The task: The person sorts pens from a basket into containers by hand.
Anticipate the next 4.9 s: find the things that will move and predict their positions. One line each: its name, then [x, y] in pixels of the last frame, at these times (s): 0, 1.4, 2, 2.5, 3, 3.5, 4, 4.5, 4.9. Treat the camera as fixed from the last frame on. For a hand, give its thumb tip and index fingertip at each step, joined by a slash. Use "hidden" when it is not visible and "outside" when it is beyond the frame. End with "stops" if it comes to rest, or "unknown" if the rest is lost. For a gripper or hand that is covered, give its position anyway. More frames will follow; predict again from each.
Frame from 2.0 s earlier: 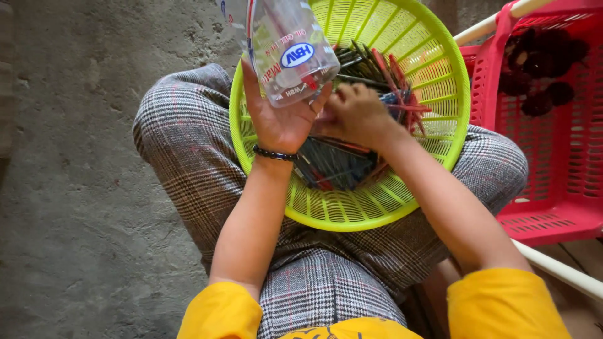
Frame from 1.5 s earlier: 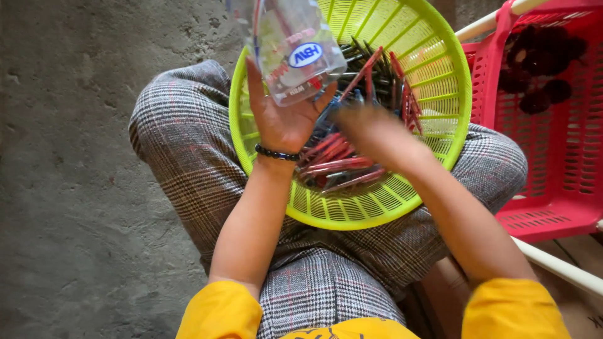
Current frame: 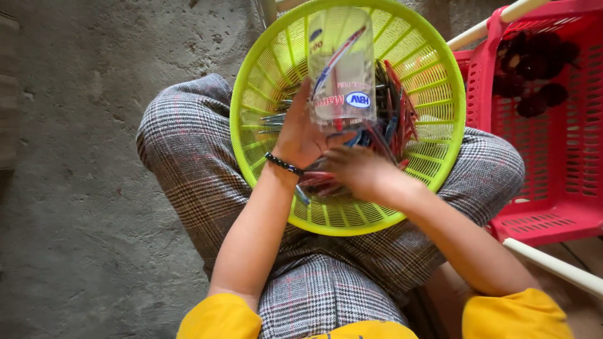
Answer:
clear plastic pen container: [341, 69] [314, 86] stops
red pen: hidden [342, 164] [350, 120] [328, 110] hidden hidden hidden hidden hidden
red pen: hidden hidden hidden hidden hidden [339, 174] [356, 127] [332, 112] hidden
left hand: [300, 81]/[336, 78] [328, 166]/[325, 159] [336, 157]/[326, 147] [335, 151]/[325, 122] [316, 167]/[318, 165] [326, 171]/[321, 171] [343, 153]/[340, 149] [353, 167]/[343, 130] [335, 152]/[330, 139]
right hand: [347, 175]/[324, 160] [352, 164]/[354, 156] [363, 141]/[367, 136] [343, 128]/[338, 111] [343, 146]/[341, 138] [347, 176]/[343, 166] [378, 148]/[380, 136] [346, 131]/[346, 121] [351, 127]/[348, 118]

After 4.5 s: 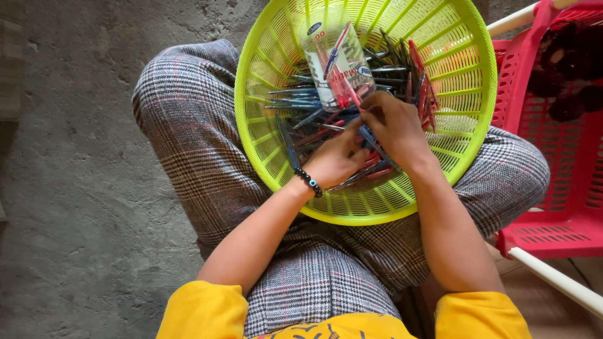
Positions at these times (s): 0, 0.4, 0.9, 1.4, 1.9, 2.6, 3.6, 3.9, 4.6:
red pen: hidden hidden [350, 144] [366, 133] [362, 100] [355, 82] hidden hidden hidden
red pen: hidden hidden hidden hidden hidden hidden [370, 138] [359, 109] [334, 95]
left hand: [366, 153]/[361, 113] [349, 136]/[346, 121] [353, 166]/[333, 162] [349, 128]/[337, 104] [366, 155]/[357, 129] [367, 152]/[353, 108] [355, 142]/[344, 129] [368, 158]/[360, 153] [348, 149]/[331, 111]
right hand: [365, 114]/[366, 103] [371, 111]/[368, 101] [364, 163]/[360, 154] [388, 149]/[387, 143] [373, 121]/[376, 112] [369, 111]/[367, 99] [391, 150]/[393, 146] [380, 128]/[381, 123] [349, 122]/[346, 98]

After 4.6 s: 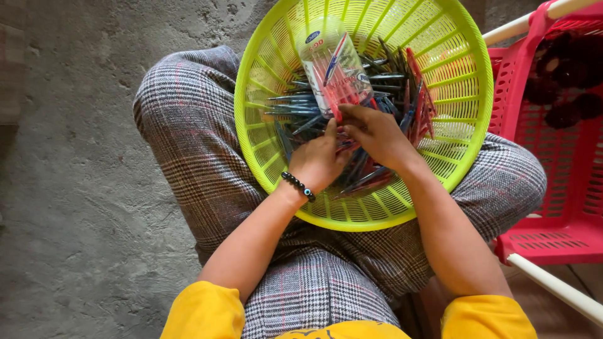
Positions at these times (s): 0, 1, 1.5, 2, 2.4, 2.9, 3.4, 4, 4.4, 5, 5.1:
red pen: hidden [344, 143] [367, 144] [359, 108] [348, 87] [351, 82] hidden hidden hidden hidden hidden
red pen: hidden hidden hidden hidden hidden hidden hidden [372, 136] [362, 107] [351, 88] [352, 87]
left hand: [347, 154]/[330, 118] [330, 163]/[330, 163] [353, 144]/[349, 138] [356, 138]/[354, 128] [353, 127]/[360, 116] [351, 124]/[356, 115] [338, 179]/[336, 178] [342, 135]/[330, 140] [370, 160]/[373, 133] [375, 153]/[358, 110] [370, 155]/[354, 112]
right hand: [347, 128]/[344, 105] [366, 160]/[356, 145] [394, 155]/[390, 144] [373, 128]/[377, 111] [355, 113]/[357, 100] [361, 107]/[358, 100] [371, 168]/[368, 163] [400, 161]/[395, 150] [374, 130]/[375, 126] [367, 114]/[365, 94] [370, 114]/[367, 95]

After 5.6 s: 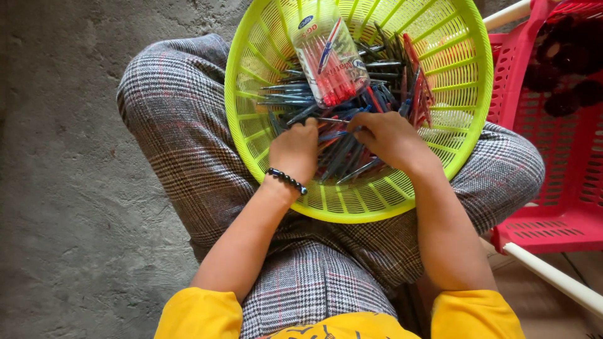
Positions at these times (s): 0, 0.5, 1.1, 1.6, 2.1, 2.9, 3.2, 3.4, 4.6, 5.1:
red pen: hidden [344, 157] [383, 114] [359, 86] [352, 87] [355, 84] [348, 76] [348, 78] hidden hidden
red pen: hidden hidden hidden hidden hidden hidden hidden hidden [342, 142] [388, 116]
left hand: [309, 140]/[308, 133] [317, 157]/[316, 156] [346, 132]/[336, 130] [390, 144]/[383, 103] [387, 139]/[371, 99] [391, 132]/[373, 92] [387, 134]/[375, 93] [387, 136]/[374, 98] [318, 146]/[318, 144] [336, 165]/[328, 164]
right hand: [356, 134]/[350, 126] [352, 136]/[353, 130] [409, 136]/[407, 128] [378, 111]/[378, 93] [370, 107]/[369, 92] [374, 101]/[374, 91] [371, 103]/[369, 87] [370, 107]/[367, 90] [348, 139]/[352, 129] [424, 122]/[423, 117]

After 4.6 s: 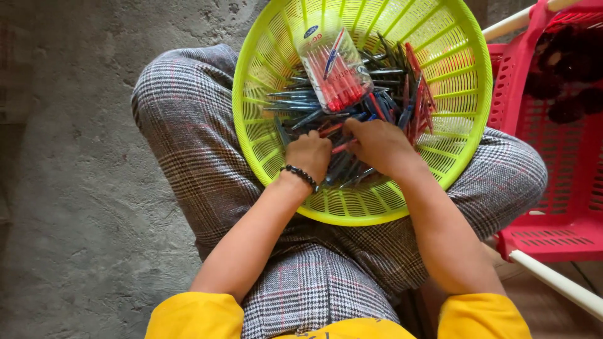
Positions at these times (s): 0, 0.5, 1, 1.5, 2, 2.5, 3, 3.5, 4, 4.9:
red pen: [341, 148] [386, 122] [375, 119] [348, 95] [335, 90] [328, 89] [332, 89] [335, 88] hidden hidden
left hand: [319, 152]/[318, 150] [335, 170]/[327, 170] unknown
right hand: [347, 145]/[351, 135] [421, 128]/[420, 122] [407, 137]/[409, 130] [361, 111]/[366, 105] [348, 110]/[353, 102] [347, 105]/[349, 96] [346, 106]/[349, 94] [342, 109]/[340, 95] [385, 118]/[384, 98] [420, 143]/[430, 132]

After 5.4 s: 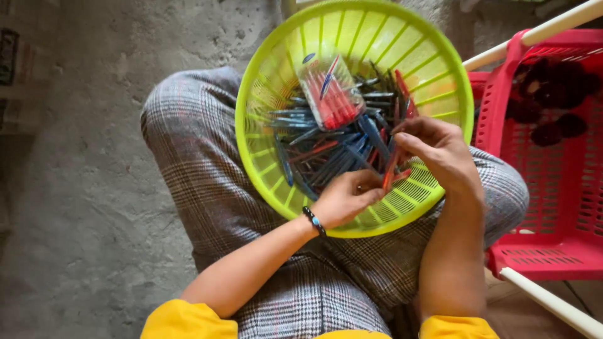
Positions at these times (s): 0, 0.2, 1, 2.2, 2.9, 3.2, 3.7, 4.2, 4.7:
red pen: [392, 165] [377, 175] [328, 121] [324, 113] hidden hidden hidden hidden hidden
red pen: hidden hidden hidden hidden hidden [398, 194] [378, 146] [338, 117] [316, 118]
left hand: [382, 192]/[385, 184] [378, 199]/[381, 196] [338, 141]/[343, 142] [331, 144]/[329, 132] [383, 193]/[381, 195] [382, 195]/[382, 197] [350, 152]/[355, 149] [350, 150]/[342, 124] [332, 147]/[335, 134]
right hand: [403, 136]/[401, 130] [371, 144]/[374, 122] [346, 146]/[342, 128] [344, 139]/[336, 122] [387, 161]/[386, 156] [388, 155]/[386, 148] [405, 146]/[397, 139] [372, 128]/[366, 119] [337, 141]/[333, 129]

